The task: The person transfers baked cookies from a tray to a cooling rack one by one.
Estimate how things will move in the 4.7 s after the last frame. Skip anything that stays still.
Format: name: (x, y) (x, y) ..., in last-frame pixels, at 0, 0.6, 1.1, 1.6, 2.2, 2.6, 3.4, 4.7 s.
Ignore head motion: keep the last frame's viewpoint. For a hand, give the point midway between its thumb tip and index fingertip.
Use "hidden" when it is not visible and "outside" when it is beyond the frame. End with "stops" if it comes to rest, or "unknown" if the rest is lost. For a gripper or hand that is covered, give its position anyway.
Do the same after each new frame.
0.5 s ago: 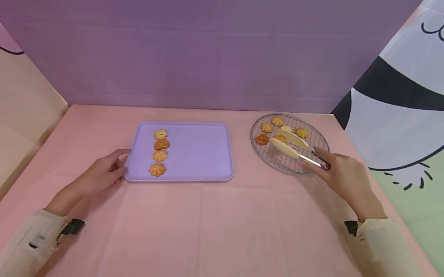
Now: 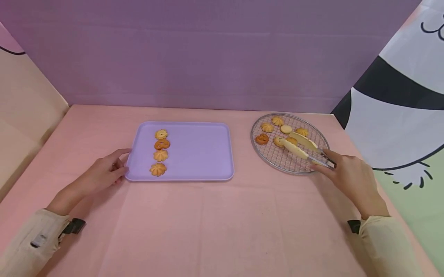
metal tongs with cream tips: (309, 152) (314, 152) (314, 153) (313, 153) (306, 152) (297, 153) (241, 165) (185, 165)
right hand: (322, 159) (325, 160) (326, 161) (326, 161) (319, 157) (309, 158) (257, 167) (203, 166)

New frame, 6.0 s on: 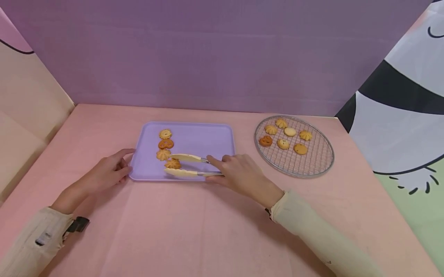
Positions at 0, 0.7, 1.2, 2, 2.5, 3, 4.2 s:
metal tongs with cream tips: (198, 167) (226, 165) (253, 164) (291, 159) (311, 155) (329, 156) (337, 161)
golden flower-shaped cookie: (173, 165) (199, 158) (225, 155) (265, 146) (287, 141) (307, 141) (319, 149)
right hand: (217, 168) (243, 168) (268, 169) (305, 165) (325, 163) (340, 163) (348, 166)

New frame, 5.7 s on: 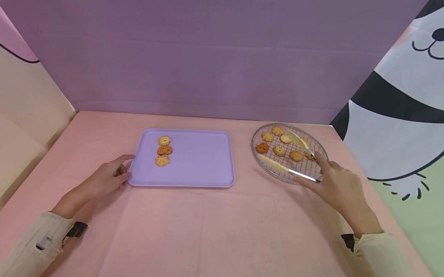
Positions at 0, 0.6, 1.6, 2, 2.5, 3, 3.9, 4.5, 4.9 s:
metal tongs with cream tips: (298, 160) (252, 170) (203, 172) (191, 168) (182, 164) (183, 163) (186, 163) (203, 163) (216, 165)
golden flower-shaped cookie: (162, 160) (162, 160) (162, 160) (162, 160) (162, 160) (162, 159) (165, 159) (180, 157) (191, 159)
right hand: (310, 166) (268, 174) (220, 173) (209, 170) (200, 167) (201, 165) (204, 163) (221, 165) (233, 168)

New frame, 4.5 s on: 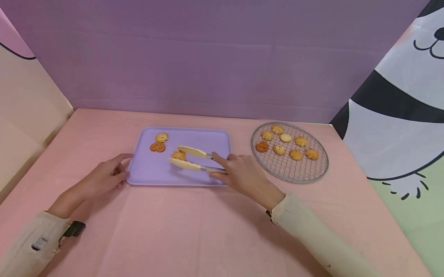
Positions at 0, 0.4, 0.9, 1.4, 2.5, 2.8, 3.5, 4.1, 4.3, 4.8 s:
metal tongs with cream tips: (203, 162) (216, 165) (235, 166) (253, 167) (285, 169) (289, 169) (289, 169) (284, 167) (280, 167) (263, 165)
golden flower-shaped cookie: (179, 156) (191, 158) (210, 156) (228, 156) (262, 155) (267, 156) stops
right hand: (220, 164) (233, 168) (250, 170) (267, 172) (298, 173) (303, 174) (303, 174) (296, 171) (293, 172) (278, 170)

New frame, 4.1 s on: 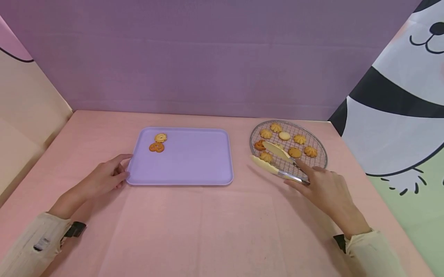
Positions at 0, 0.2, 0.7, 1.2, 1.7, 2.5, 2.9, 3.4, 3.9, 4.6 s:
metal tongs with cream tips: (283, 165) (279, 165) (262, 164) (238, 163) (214, 166) (186, 157) (176, 154) (175, 151) (175, 151) (190, 151)
right hand: (295, 169) (292, 169) (277, 168) (254, 167) (233, 168) (206, 163) (196, 161) (193, 156) (195, 156) (208, 154)

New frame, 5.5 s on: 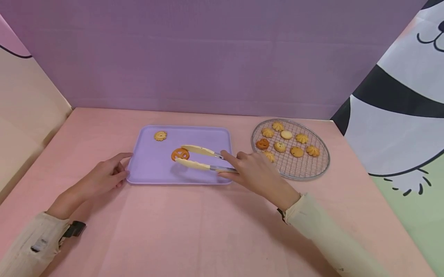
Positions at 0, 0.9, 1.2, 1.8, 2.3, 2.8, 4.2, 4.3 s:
metal tongs with cream tips: (212, 161) (244, 164) (262, 165) (295, 169) (314, 174) (317, 176) (308, 171) (305, 170)
brown pretzel-shaped cookie: (180, 155) (212, 153) (230, 152) (265, 153) (285, 156) (289, 161) stops
right hand: (230, 165) (260, 169) (277, 170) (309, 177) (325, 181) (329, 185) (320, 179) (316, 179)

